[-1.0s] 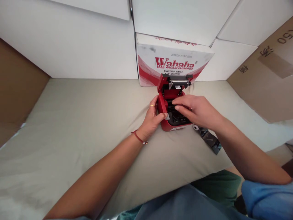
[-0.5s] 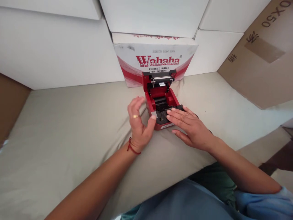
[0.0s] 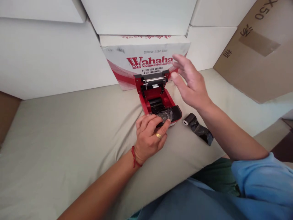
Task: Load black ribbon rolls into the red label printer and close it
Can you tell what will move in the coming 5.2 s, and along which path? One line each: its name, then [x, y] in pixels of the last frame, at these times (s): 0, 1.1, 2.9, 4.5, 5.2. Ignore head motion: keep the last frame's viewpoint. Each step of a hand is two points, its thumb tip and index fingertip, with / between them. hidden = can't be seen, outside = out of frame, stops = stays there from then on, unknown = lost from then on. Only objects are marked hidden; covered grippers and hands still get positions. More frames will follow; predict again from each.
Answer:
black ribbon roll: [157, 105] hidden [192, 101] [185, 112] hidden
black ribbon roll: [191, 121] [191, 121] [191, 121] [164, 99] [158, 102]
left hand: [162, 128]/[171, 122] [148, 118]/[137, 98] unknown
right hand: [169, 74]/[165, 55] [167, 113]/[160, 110] [193, 97]/[193, 98] [166, 101]/[156, 98] [156, 103]/[149, 100]

